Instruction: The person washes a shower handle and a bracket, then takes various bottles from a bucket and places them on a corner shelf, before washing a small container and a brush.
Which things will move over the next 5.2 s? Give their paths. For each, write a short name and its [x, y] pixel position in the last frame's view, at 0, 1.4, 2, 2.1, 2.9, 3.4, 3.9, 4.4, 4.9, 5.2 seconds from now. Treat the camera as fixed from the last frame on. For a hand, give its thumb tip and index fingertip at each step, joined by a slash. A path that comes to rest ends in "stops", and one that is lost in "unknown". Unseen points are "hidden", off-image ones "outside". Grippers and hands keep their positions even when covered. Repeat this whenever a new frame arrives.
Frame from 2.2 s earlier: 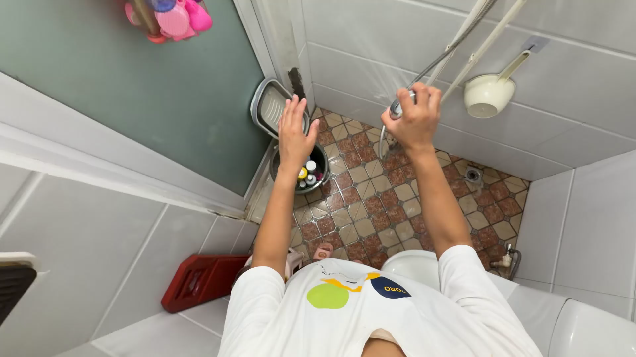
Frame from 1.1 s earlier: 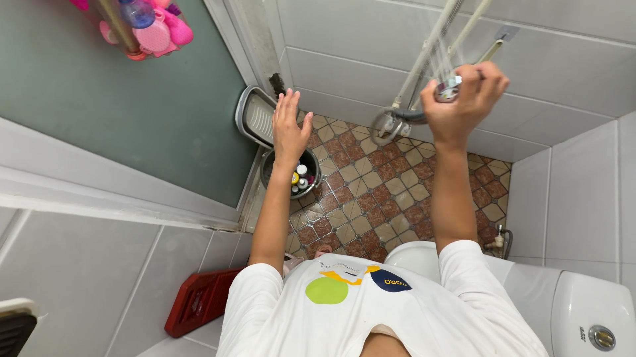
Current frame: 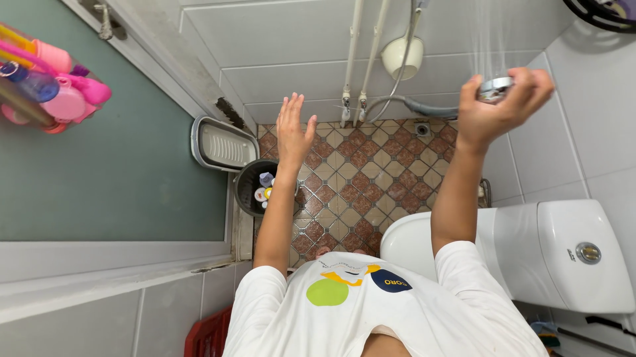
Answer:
chrome shower head with hose: [494, 89] [429, 171] [420, 123] [424, 105] [327, 122] [382, 91] [578, 145] [593, 229] [512, 241] [449, 199]
left hand: [314, 117]/[301, 96] [372, 128]/[366, 108] [309, 139]/[297, 123] [294, 141]/[280, 124] [243, 165]/[223, 152] [373, 126]/[359, 88] [504, 166]/[515, 134] [536, 252]/[531, 238] [473, 264]/[462, 255] [431, 175]/[437, 181]
right hand: [480, 88]/[508, 74] [419, 177]/[426, 163] [411, 121]/[425, 110] [411, 101]/[430, 91] [329, 139]/[323, 122] [366, 82]/[387, 71] [566, 126]/[605, 134] [588, 221]/[621, 229] [505, 235]/[527, 239] [442, 198]/[456, 188]

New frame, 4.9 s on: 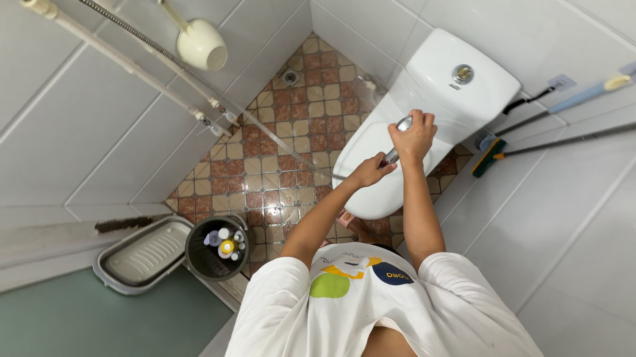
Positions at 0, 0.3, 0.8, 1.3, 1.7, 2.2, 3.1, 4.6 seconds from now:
chrome shower head with hose: [403, 126] [331, 144] [246, 160] [188, 192] outside [154, 248] [247, 211] [201, 196]
left hand: [395, 166]/[385, 166] [311, 127]/[320, 126] [234, 170]/[248, 173] [194, 245]/[202, 245] [159, 336]/[162, 342] [260, 278]/[269, 283] [401, 149]/[416, 152] [222, 166]/[215, 178]
right hand: [395, 127]/[409, 116] [327, 148]/[327, 133] [254, 168]/[242, 158] [198, 198]/[176, 194] outside [162, 245]/[151, 261] [257, 214]/[244, 223] [210, 196]/[193, 204]

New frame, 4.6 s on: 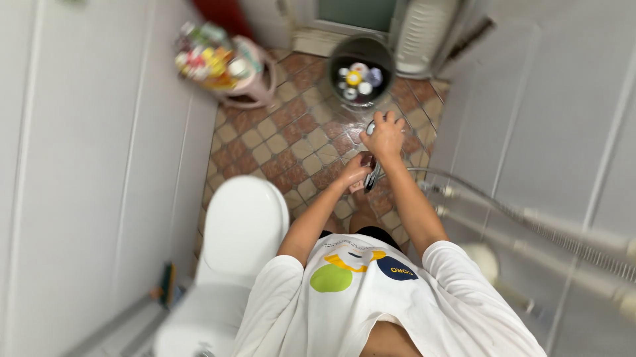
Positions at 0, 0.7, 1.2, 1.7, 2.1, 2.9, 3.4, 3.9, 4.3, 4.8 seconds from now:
chrome shower head with hose: [372, 130] [488, 264] [522, 290] [523, 306] [490, 293] [564, 317] [590, 338] outside outside outside
left hand: [373, 168]/[376, 151] outside outside [453, 252]/[468, 233] [525, 280]/[519, 263] [599, 313]/[594, 295] [630, 335]/[623, 315] outside outside outside
right hand: [363, 135]/[375, 118] [481, 250]/[514, 251] [504, 278]/[535, 282] [526, 292]/[534, 304] [496, 290]/[484, 273] outside outside outside outside outside

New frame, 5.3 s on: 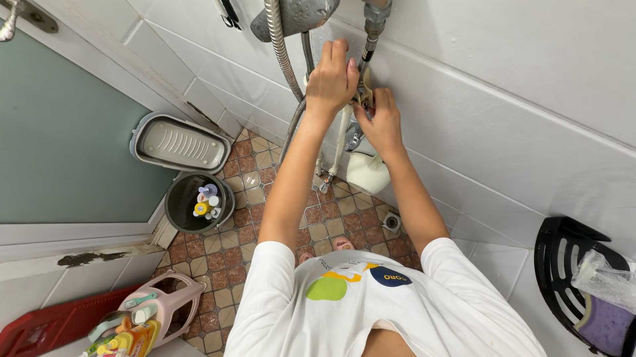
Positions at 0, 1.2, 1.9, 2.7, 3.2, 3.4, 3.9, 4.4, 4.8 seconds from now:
left hand: [352, 61]/[347, 44] [340, 88]/[334, 65] [328, 106]/[322, 80] [336, 111]/[330, 88] [311, 143]/[306, 123] [294, 154]/[286, 136] [233, 203]/[217, 191] [166, 235]/[147, 227] [173, 235]/[152, 229]
right hand: [356, 104]/[369, 99] [345, 107]/[365, 100] [345, 103]/[366, 82] [350, 104]/[369, 85] [355, 115]/[380, 94] [338, 135]/[348, 121] [255, 178]/[247, 169] [188, 196]/[180, 188] [189, 198]/[182, 194]

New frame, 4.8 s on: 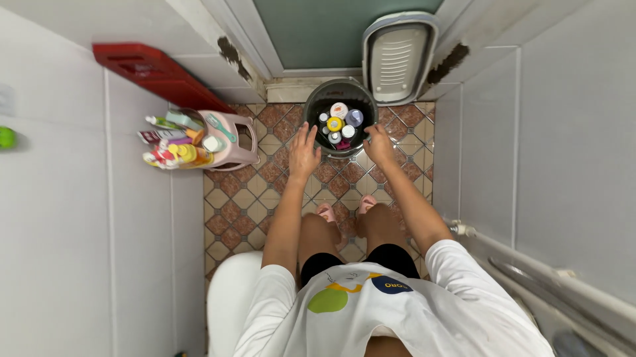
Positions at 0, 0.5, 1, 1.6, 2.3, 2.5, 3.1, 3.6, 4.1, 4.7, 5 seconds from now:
yellow bottle with grey spot: [335, 124] [334, 124] [340, 116] [306, 122] [336, 132] [335, 130] [314, 121] [301, 126] [297, 141] [274, 156] [237, 187]
bottle with lime green pump: hidden hidden hidden [334, 124] [325, 118] [322, 120] [296, 120] [285, 127] [281, 141] [259, 162] [226, 202]
clear bluish bottle with white cap: [348, 131] [348, 131] [348, 131] [348, 131] [348, 131] [348, 131] [347, 132] [344, 114] [306, 122] [285, 143] [249, 174]
left hand: [317, 150]/[314, 127] [325, 144]/[319, 126] [341, 135]/[329, 114] [314, 134]/[293, 115] [337, 142]/[329, 116] [338, 140]/[329, 115] [322, 133]/[308, 116] [311, 138]/[298, 122] [304, 153]/[287, 134] [286, 162]/[266, 152] [254, 184]/[222, 192]
right hand: [365, 141]/[366, 129] [338, 135]/[338, 115] [339, 121]/[342, 101] [339, 124]/[334, 117] [321, 124]/[319, 113] [322, 120]/[320, 112] [347, 135]/[340, 127] [365, 103]/[366, 98] [316, 111]/[321, 94] [284, 144]/[286, 124] [247, 172]/[244, 151]

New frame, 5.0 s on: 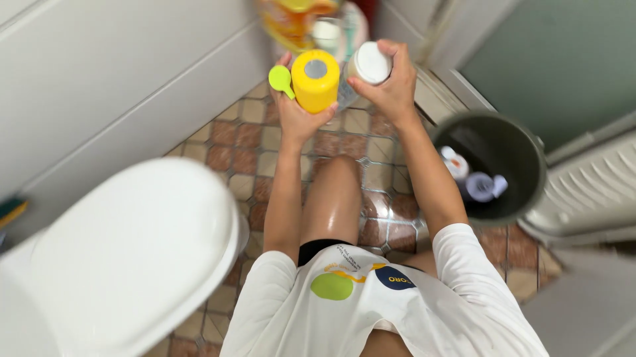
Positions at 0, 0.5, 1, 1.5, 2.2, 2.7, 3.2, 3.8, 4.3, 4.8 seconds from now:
yellow bottle with grey spot: [315, 80] [144, 99] outside hidden [333, 306] outside [438, 309] [433, 314] [428, 315] [426, 316]
bottle with lime green pump: [280, 79] [101, 123] outside hidden [271, 246] [444, 337] [428, 281] [427, 288] [423, 289] [420, 291]
clear bluish bottle with white cap: [364, 69] [188, 77] outside hidden outside outside outside outside [417, 353] [427, 344]
left hand: [336, 103]/[293, 59] [190, 112]/[105, 104] outside unknown
right hand: [349, 78]/[382, 47] [189, 93]/[194, 43] outside unknown

